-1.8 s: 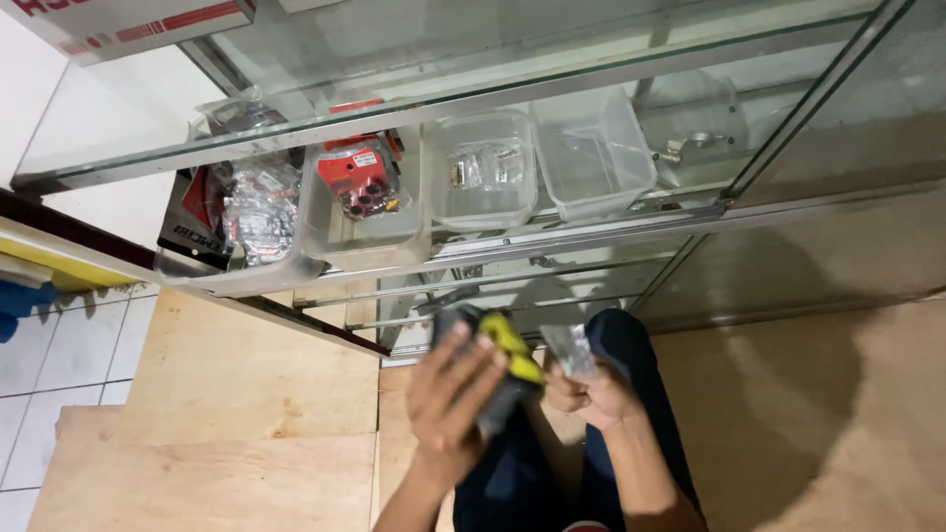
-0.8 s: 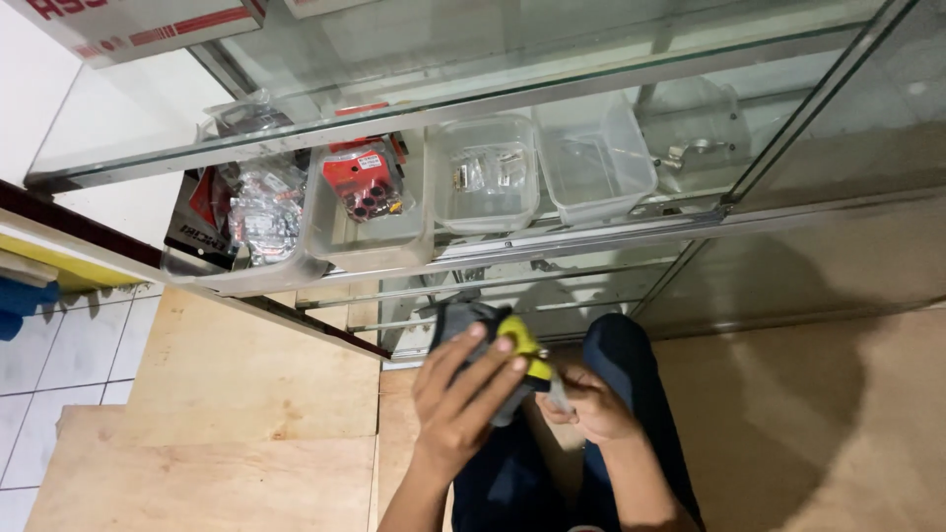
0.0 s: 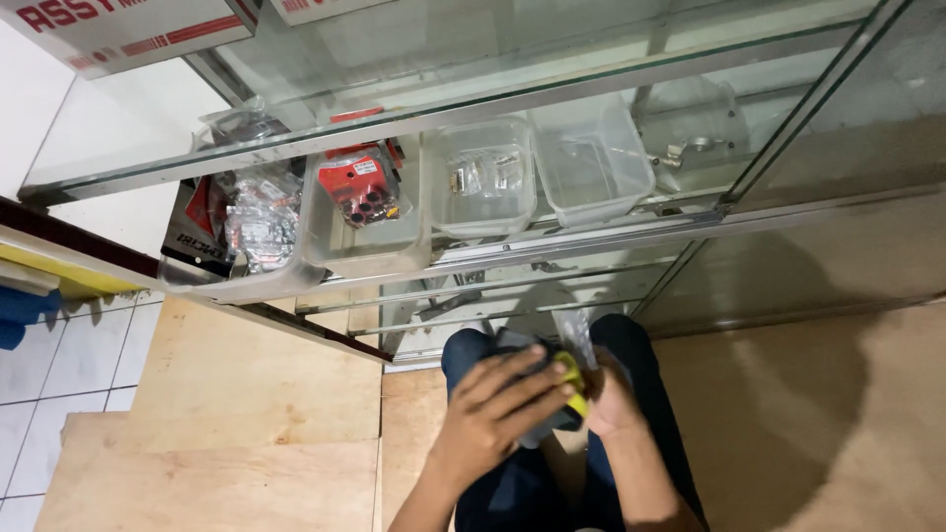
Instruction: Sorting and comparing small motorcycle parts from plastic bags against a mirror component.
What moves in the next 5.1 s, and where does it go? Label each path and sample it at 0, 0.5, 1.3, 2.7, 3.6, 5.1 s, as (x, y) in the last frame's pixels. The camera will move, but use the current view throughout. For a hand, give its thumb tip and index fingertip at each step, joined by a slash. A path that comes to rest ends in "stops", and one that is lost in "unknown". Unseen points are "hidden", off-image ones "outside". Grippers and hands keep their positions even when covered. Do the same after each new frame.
grey and yellow cloth: (541, 384) (519, 372) (524, 360) (540, 355) (495, 377) (511, 377)
small clear parts packet: (575, 334) (581, 333) hidden hidden (546, 347) (567, 336)
left hand: (539, 407)/(569, 385) (511, 394)/(538, 366) (520, 379)/(536, 346) (537, 380)/(558, 343) (495, 388)/(498, 366) (506, 401)/(521, 369)
right hand: (580, 354)/(565, 354) (585, 351)/(573, 357) (551, 380)/(539, 367) (564, 359)/(566, 353) (573, 355)/(560, 356) (573, 360)/(561, 361)

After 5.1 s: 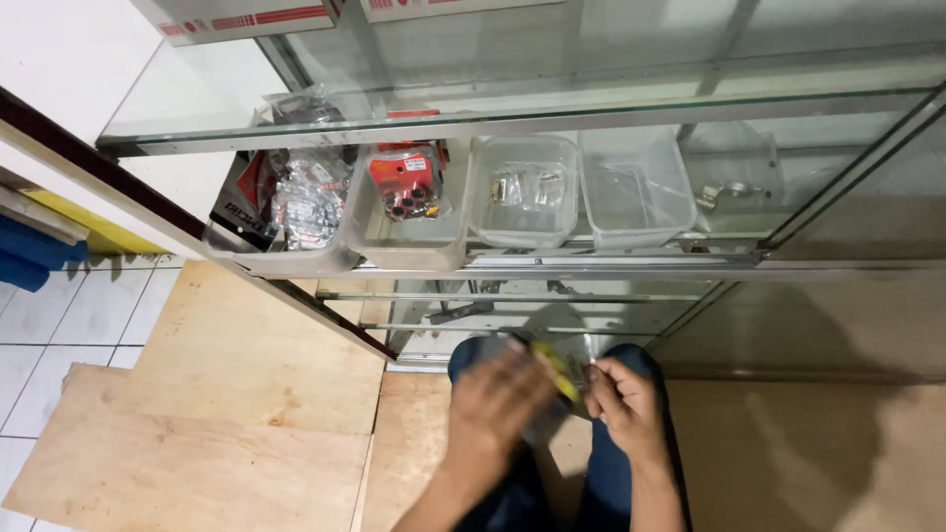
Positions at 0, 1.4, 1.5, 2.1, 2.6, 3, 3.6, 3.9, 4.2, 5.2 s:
grey and yellow cloth: (538, 381) (491, 339) (507, 353) (548, 384) (546, 380) (519, 355) (542, 367) (513, 331) (565, 380) (577, 381)
small clear parts packet: (590, 352) (574, 375) (580, 365) (579, 367) (577, 369) (576, 370) (594, 360) (571, 389) hidden hidden
left hand: (530, 404)/(549, 374) (502, 361)/(513, 325) (513, 373)/(527, 347) (556, 422)/(579, 396) (552, 412)/(576, 386) (527, 385)/(545, 353) (545, 406)/(565, 377) (534, 370)/(554, 336) (570, 415)/(597, 392) (584, 428)/(610, 407)
right hand: (593, 375)/(581, 376) (600, 382)/(589, 389) (601, 376)/(590, 383) (593, 381)/(583, 380) (594, 378)/(586, 372) (590, 381)/(581, 382) (604, 381)/(590, 381) (603, 392)/(591, 398) (608, 370)/(600, 367) (617, 376)/(611, 373)

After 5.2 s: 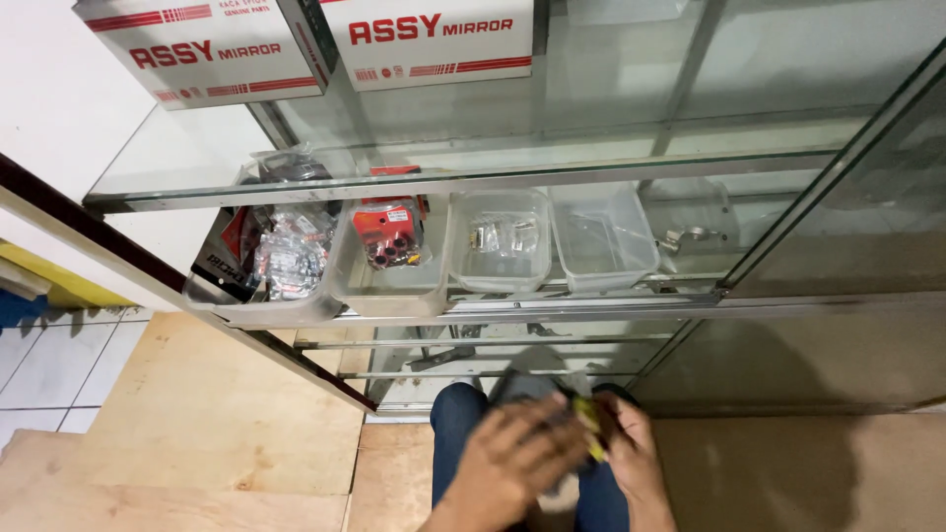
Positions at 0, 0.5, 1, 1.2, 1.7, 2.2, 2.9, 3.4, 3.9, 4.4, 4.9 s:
grey and yellow cloth: (553, 417) (566, 427) (559, 423) (536, 387) (533, 385) (534, 398) (515, 412) (519, 422) (510, 419) (505, 417) (457, 407)
small clear parts packet: hidden hidden hidden (584, 407) (584, 408) (589, 411) (506, 205) (508, 222) stops
clear packet of reddish parts: hidden hidden hidden hidden hidden hidden hidden (237, 267) (234, 259) (479, 359) (533, 369)
left hand: (562, 463)/(585, 441) (573, 474)/(596, 455) (566, 468)/(586, 449) (547, 430)/(564, 402) (545, 427)/(565, 401) (530, 431)/(554, 404) (504, 429)/(519, 390) (508, 434)/(520, 399) (501, 437)/(512, 398) (496, 431)/(502, 395) (439, 419)/(442, 377)
right hand: (594, 412)/(588, 409) (598, 416)/(591, 413) (596, 411)/(591, 403) (597, 413)/(588, 413) (605, 416)/(595, 420) (611, 424)/(602, 420) (511, 199)/(506, 198) (288, 284)/(246, 277) (261, 255)/(237, 246) (477, 377)/(478, 353) (552, 375)/(533, 357)

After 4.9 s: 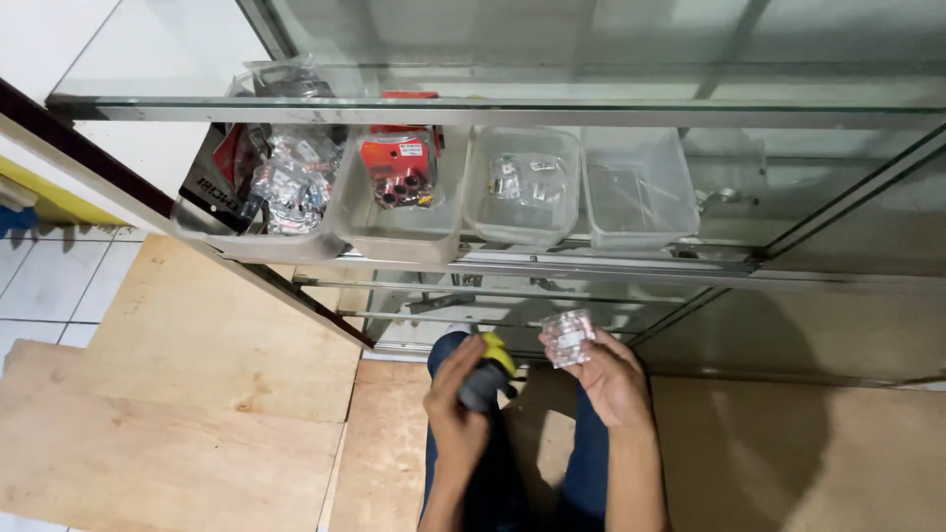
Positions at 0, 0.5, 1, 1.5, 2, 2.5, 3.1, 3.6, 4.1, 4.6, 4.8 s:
grey and yellow cloth: (488, 371) (494, 324) (490, 330) (481, 328) (480, 323) (504, 329) (492, 335) (536, 353) (560, 373) (578, 390) (503, 327)
clear packet of reddish parts: (568, 337) (560, 349) (551, 366) (550, 378) (547, 368) (546, 372) (541, 369) (537, 399) (539, 385) (542, 370) (543, 364)
left hand: (467, 381)/(473, 340) (504, 345)/(511, 312) (507, 354)/(521, 322) (503, 362)/(515, 324) (500, 352)/(514, 318) (527, 363)/(540, 324) (510, 362)/(524, 324) (543, 388)/(568, 361) (565, 413)/(590, 389) (577, 423)/(599, 405) (490, 352)/(508, 305)
right hand: (586, 344)/(566, 323) (581, 354)/(563, 334) (571, 367)/(556, 351) (570, 371)/(555, 364) (570, 370)/(553, 368) (569, 364)/(550, 349) (571, 373)/(549, 355) (568, 381)/(563, 384) (579, 374)/(568, 365) (588, 372)/(575, 358) (566, 370)/(545, 368)

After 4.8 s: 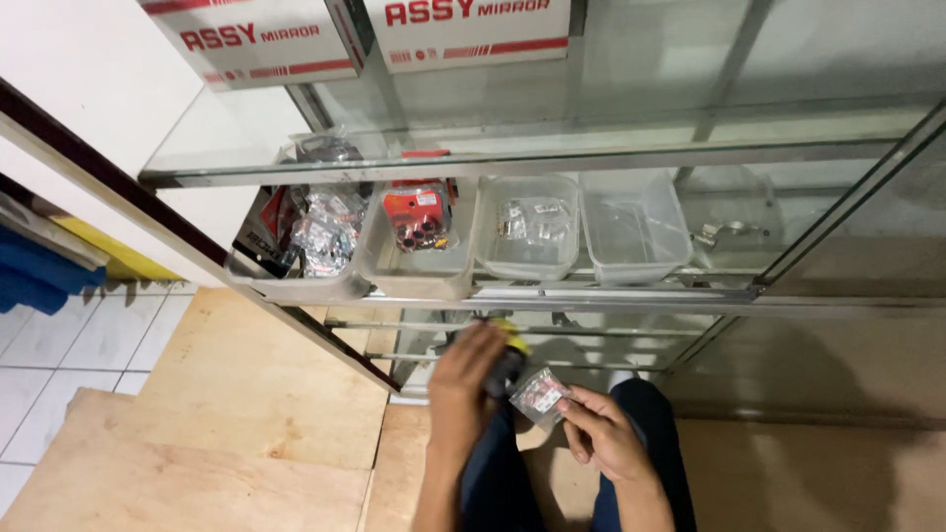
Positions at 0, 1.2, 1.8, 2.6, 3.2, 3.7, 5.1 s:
grey and yellow cloth: (497, 356) (502, 398) (515, 409) (517, 402) (510, 398) (518, 404) (523, 400)
clear packet of reddish parts: (541, 396) (565, 411) (575, 423) (575, 423) (573, 417) (581, 424) (584, 423)
left hand: (485, 380)/(501, 335) (502, 403)/(486, 390) (508, 415)/(491, 390) (513, 403)/(499, 393) (507, 401)/(492, 392) (514, 407)/(507, 392) (523, 399)/(512, 384)
right hand: (564, 403)/(545, 401) (580, 404)/(566, 404) (585, 406)/(576, 411) (584, 411)/(573, 406) (588, 405)/(572, 394) stops

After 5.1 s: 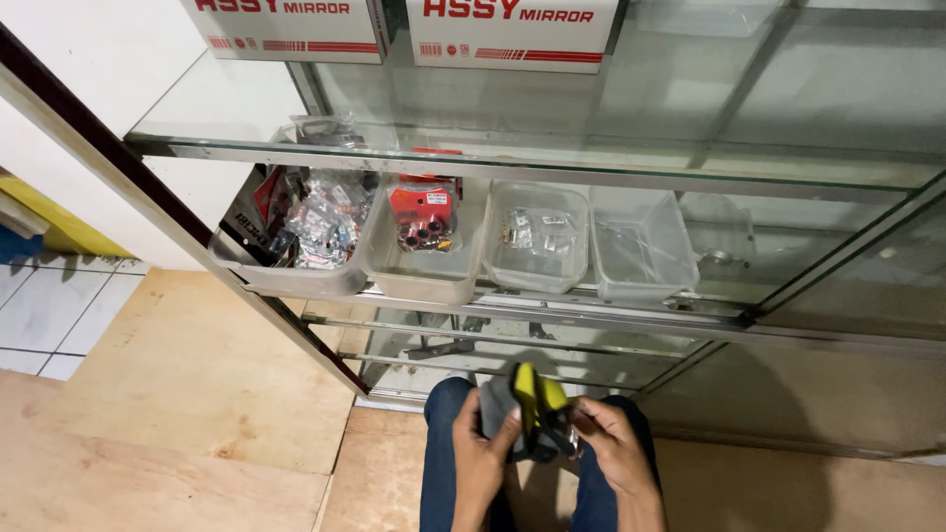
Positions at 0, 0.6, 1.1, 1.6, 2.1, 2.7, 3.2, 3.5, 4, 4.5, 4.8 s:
grey and yellow cloth: (520, 409) (517, 406) (524, 411) (533, 417) (545, 429) (541, 428) (545, 432) (508, 412) (516, 410) (526, 416) (556, 440)
clear packet of reddish parts: (571, 436) (571, 434) (572, 440) hidden hidden hidden hidden (571, 436) (576, 439) (565, 411) (559, 393)
left hand: (521, 409)/(510, 393) (517, 408)/(503, 393) (523, 408)/(510, 395) (533, 416)/(516, 406) (544, 428)/(526, 418) (542, 425)/(527, 416) (544, 433)/(533, 418) (506, 414)/(495, 403) (516, 411)/(500, 406) (525, 416)/(505, 408) (552, 447)/(537, 431)
right hand: (573, 419)/(562, 408) (577, 421)/(565, 412) (573, 425)/(562, 412) (574, 413)/(555, 408) (572, 424)/(558, 413) (573, 422)/(560, 423) (574, 425)/(560, 412) (567, 424)/(555, 421) (573, 426)/(566, 413) (572, 426)/(564, 404) (583, 431)/(584, 398)

